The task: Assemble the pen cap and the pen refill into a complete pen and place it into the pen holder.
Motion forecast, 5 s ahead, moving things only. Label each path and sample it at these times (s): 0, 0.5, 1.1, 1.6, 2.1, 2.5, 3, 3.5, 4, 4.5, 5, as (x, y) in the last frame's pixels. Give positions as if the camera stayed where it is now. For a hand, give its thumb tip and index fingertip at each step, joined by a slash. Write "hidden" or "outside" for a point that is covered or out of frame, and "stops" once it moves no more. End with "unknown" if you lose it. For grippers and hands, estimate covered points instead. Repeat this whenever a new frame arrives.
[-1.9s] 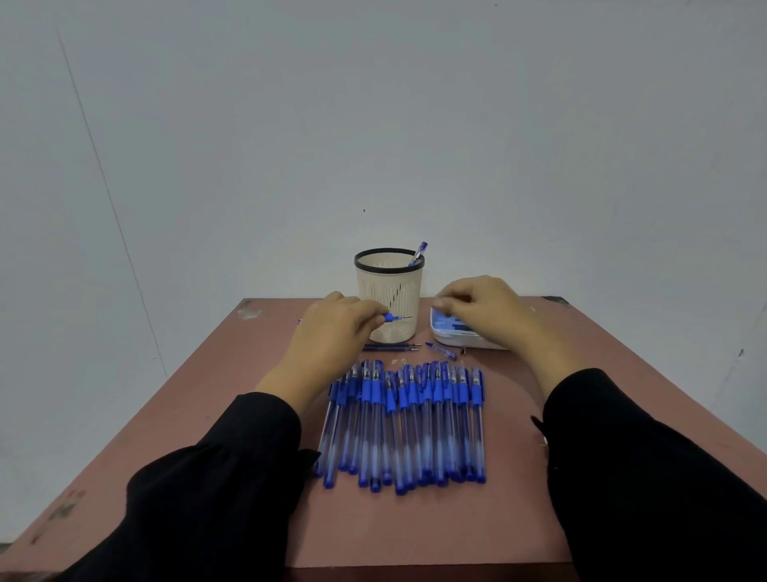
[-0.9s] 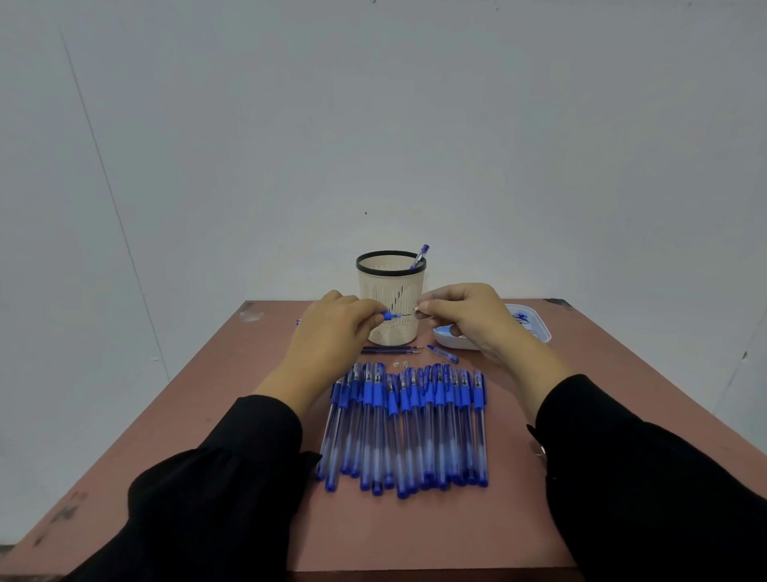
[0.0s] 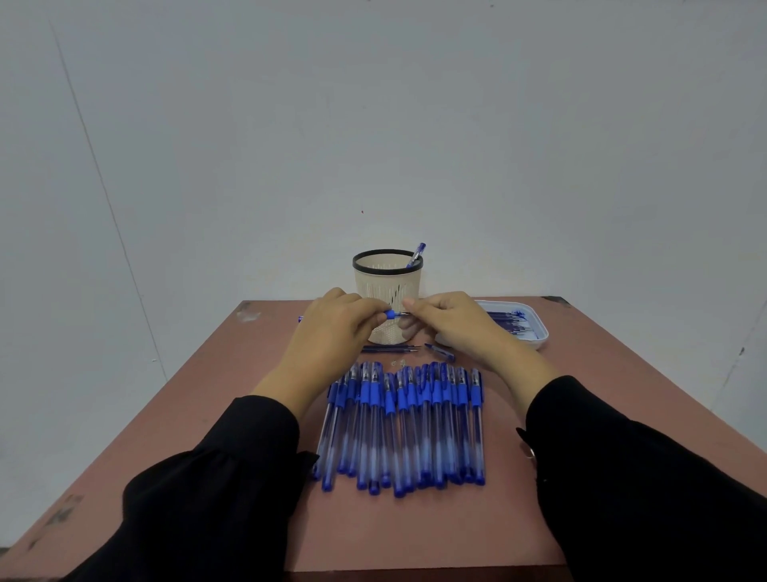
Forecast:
clear pen with blue grip: (350, 317) (349, 316) (349, 318) (344, 319) (346, 320) (357, 319) (362, 305) (444, 219) (393, 271) (403, 265) (403, 265)
blue pen cap: (440, 352) (440, 352) (440, 352) (438, 350) (422, 325) (411, 316) (409, 304) (481, 197) (404, 254) (411, 258) (411, 258)
left hand: (385, 309)/(389, 305) (385, 308)/(389, 304) (386, 311)/(391, 307) (375, 307)/(379, 302) (377, 310)/(381, 306) (380, 317)/(380, 304) (386, 297)/(386, 297) (378, 279)/(326, 235) (395, 296)/(356, 263) (354, 343)/(335, 349) (349, 368)/(335, 379)
right hand: (401, 302)/(397, 319) (398, 310)/(396, 314) (399, 317)/(401, 320) (438, 351)/(449, 351) (416, 327)/(418, 325) (403, 321)/(400, 312) (405, 311)/(400, 302) (480, 197)/(482, 187) (401, 247)/(396, 249) (420, 329)/(415, 336) (420, 343)/(415, 348)

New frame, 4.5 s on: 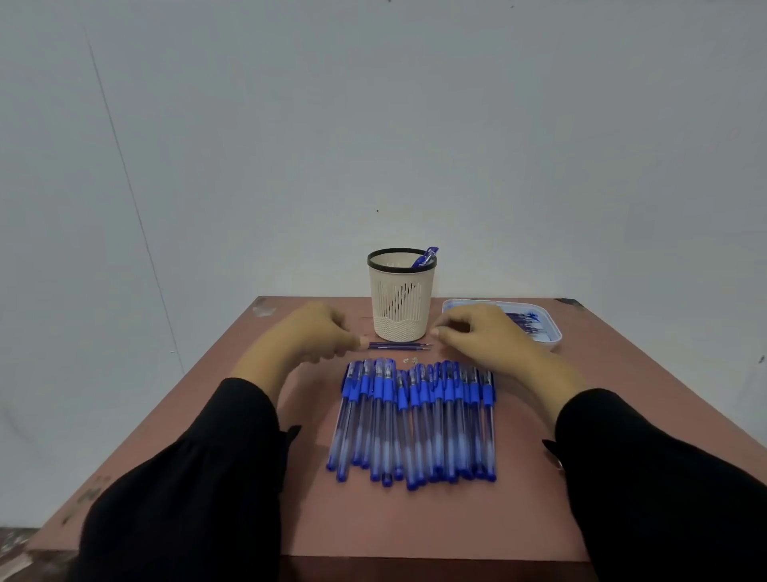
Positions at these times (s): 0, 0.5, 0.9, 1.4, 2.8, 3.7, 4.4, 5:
clear pen with blue grip: (350, 422) (347, 425) (329, 382) (358, 327) (360, 324) (368, 318) (370, 321) (358, 319)
blue pen cap: (358, 372) (357, 373) (345, 330) (417, 323) (456, 348) stops
silver pen tip: hidden hidden hidden hidden (409, 318) (421, 319) (424, 321) (460, 357)
left hand: (369, 340)/(349, 345) (363, 364)/(350, 374) (348, 320)/(350, 328) (397, 319)/(405, 312) (388, 315)/(396, 306) (407, 311)/(408, 308) (409, 314)/(409, 310) (392, 305)/(394, 302)
right hand: (433, 327)/(428, 334) (433, 341)/(428, 346) (435, 337)/(429, 344) (421, 330)/(413, 312) (459, 323)/(459, 334) (421, 321)/(419, 311) (423, 319)/(422, 322) (462, 354)/(454, 353)

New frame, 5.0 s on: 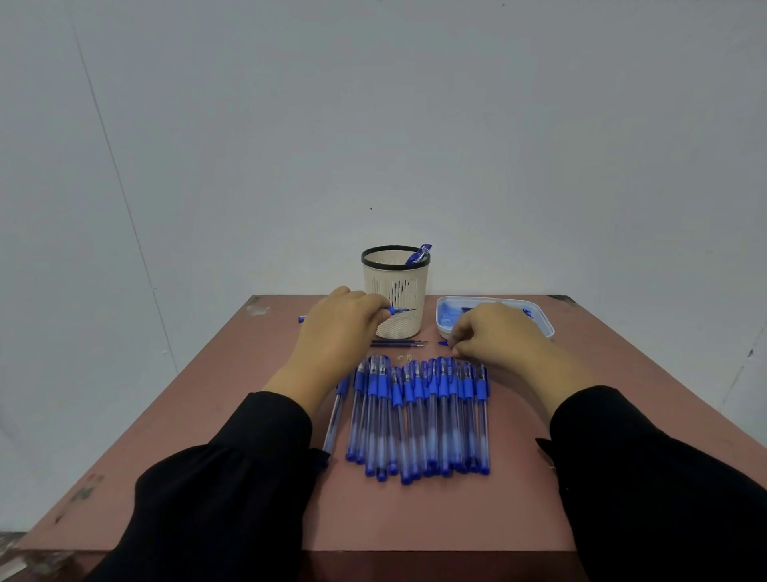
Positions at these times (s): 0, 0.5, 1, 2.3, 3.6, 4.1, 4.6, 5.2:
clear pen with blue grip: (352, 316) (361, 318) (299, 304) (326, 308) (339, 315) stops
blue ink refill: (407, 310) (417, 319) (408, 320) (391, 342) stops
left hand: (386, 302)/(388, 299) (387, 312)/(396, 307) (322, 292)/(334, 291) (350, 297)/(360, 295) (367, 305)/(374, 298) stops
right hand: (456, 350)/(448, 349) (415, 315)/(412, 305) (447, 314)/(442, 320) (441, 315)/(439, 316) (427, 300)/(422, 304) stops

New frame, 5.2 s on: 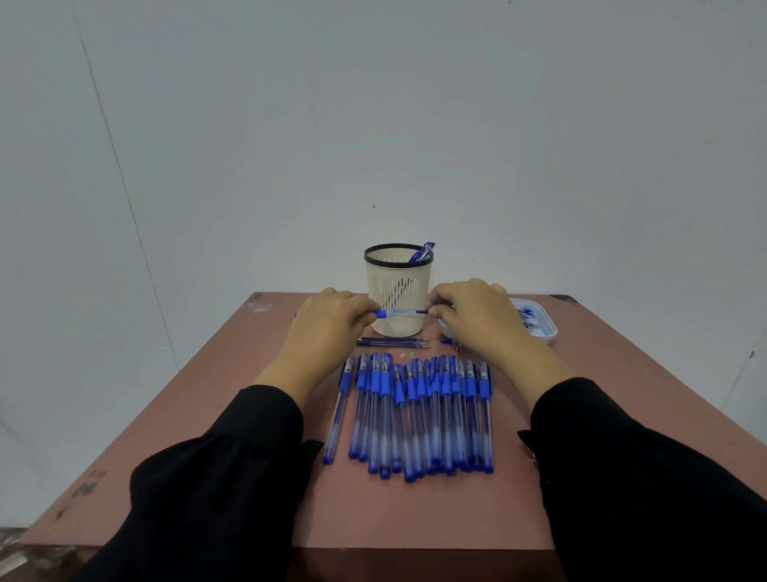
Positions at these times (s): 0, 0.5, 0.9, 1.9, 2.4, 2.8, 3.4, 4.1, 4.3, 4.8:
clear pen with blue grip: (343, 314) (343, 315) (342, 314) (357, 317) (353, 317) (352, 313) (362, 313) stops
silver pen tip: (458, 349) (458, 349) (458, 349) (458, 349) (458, 349) (427, 307) (416, 313) stops
blue ink refill: (425, 312) (425, 313) (424, 313) (411, 320) (409, 317) (408, 311) hidden hidden hidden hidden
left hand: (372, 305)/(379, 300) (372, 305)/(379, 299) (371, 305)/(378, 298) (387, 313)/(393, 306) (381, 311)/(388, 302) (380, 305)/(387, 296) (391, 307)/(398, 300) stops
right hand: (433, 297)/(426, 303) (434, 298)/(426, 303) (430, 300)/(423, 304) (419, 313)/(407, 303) (461, 347)/(458, 347) (432, 303)/(425, 300) (417, 282)/(409, 320) (409, 310)/(410, 311) (414, 291)/(410, 322) (427, 289)/(423, 316)

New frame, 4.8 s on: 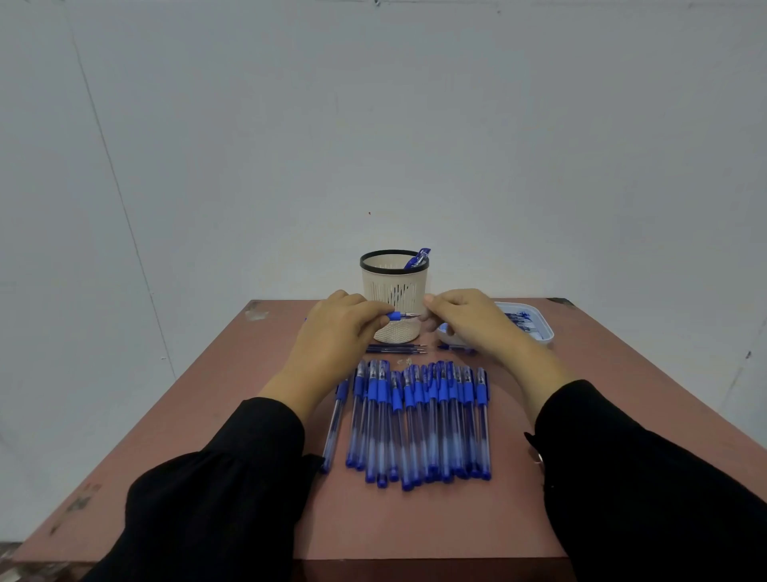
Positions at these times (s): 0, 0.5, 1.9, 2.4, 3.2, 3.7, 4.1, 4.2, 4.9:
clear pen with blue grip: (357, 318) (358, 319) (357, 322) (362, 323) (362, 310) (446, 239) (417, 235) (407, 259) (408, 264)
blue pen cap: (454, 348) (454, 348) (442, 335) (418, 326) (416, 308) (482, 207) (434, 199) (420, 221) (414, 256)
left hand: (385, 312)/(391, 302) (383, 312)/(390, 302) (384, 315)/(391, 304) (389, 318)/(396, 308) (390, 296)/(395, 297) (374, 280)/(334, 244) (402, 292)/(365, 267) (401, 292)/(365, 267) (357, 324)/(349, 334)
right hand: (423, 295)/(420, 322) (455, 347)/(449, 340) (444, 337)/(446, 338) (415, 322)/(412, 320) (407, 308)/(400, 304) (481, 208)/(492, 194) (436, 197)/(435, 184) (421, 221)/(417, 211) (428, 312)/(425, 326)

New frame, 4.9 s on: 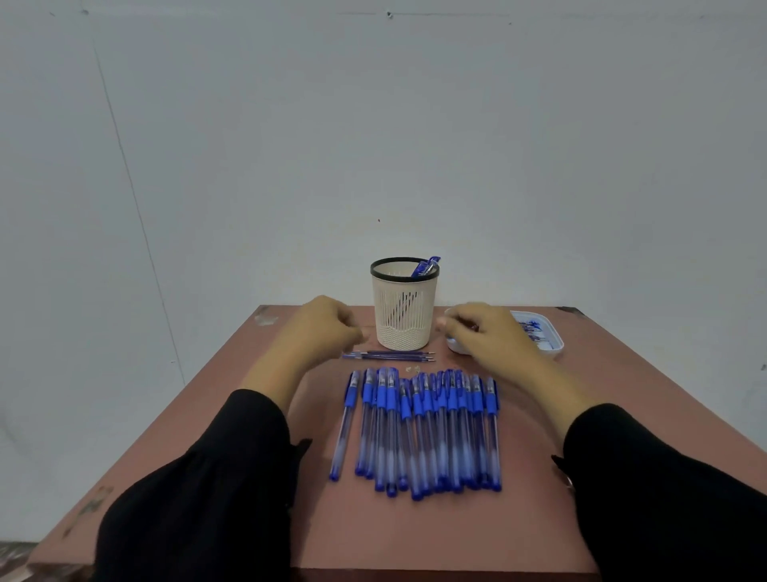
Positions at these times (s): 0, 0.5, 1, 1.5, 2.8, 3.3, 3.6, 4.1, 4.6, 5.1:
clear pen with blue grip: (344, 426) (341, 423) (336, 346) (366, 337) (374, 332) (372, 331) (372, 331) (372, 331) (363, 331) (357, 328)
blue pen cap: (354, 380) (352, 377) (385, 330) (427, 339) (460, 366) stops
silver pen tip: hidden hidden hidden hidden (428, 336) (426, 333) (426, 333) (426, 334) (442, 328) (465, 368)
left hand: (366, 331)/(358, 341) (351, 376)/(343, 380) (381, 329)/(386, 324) (424, 338)/(416, 337) (417, 333)/(412, 332) (413, 328)/(407, 333) (414, 327)/(407, 332) (413, 327)/(406, 332) (405, 321)/(398, 328) (397, 317)/(389, 327)
right hand: (437, 320)/(434, 334) (431, 341)/(430, 356) (426, 334)/(417, 332) (433, 337)/(425, 333) (424, 324)/(424, 347) (425, 321)/(421, 344) (425, 320)/(420, 338) (422, 333)/(422, 331) (442, 332)/(437, 322) (466, 370)/(460, 367)

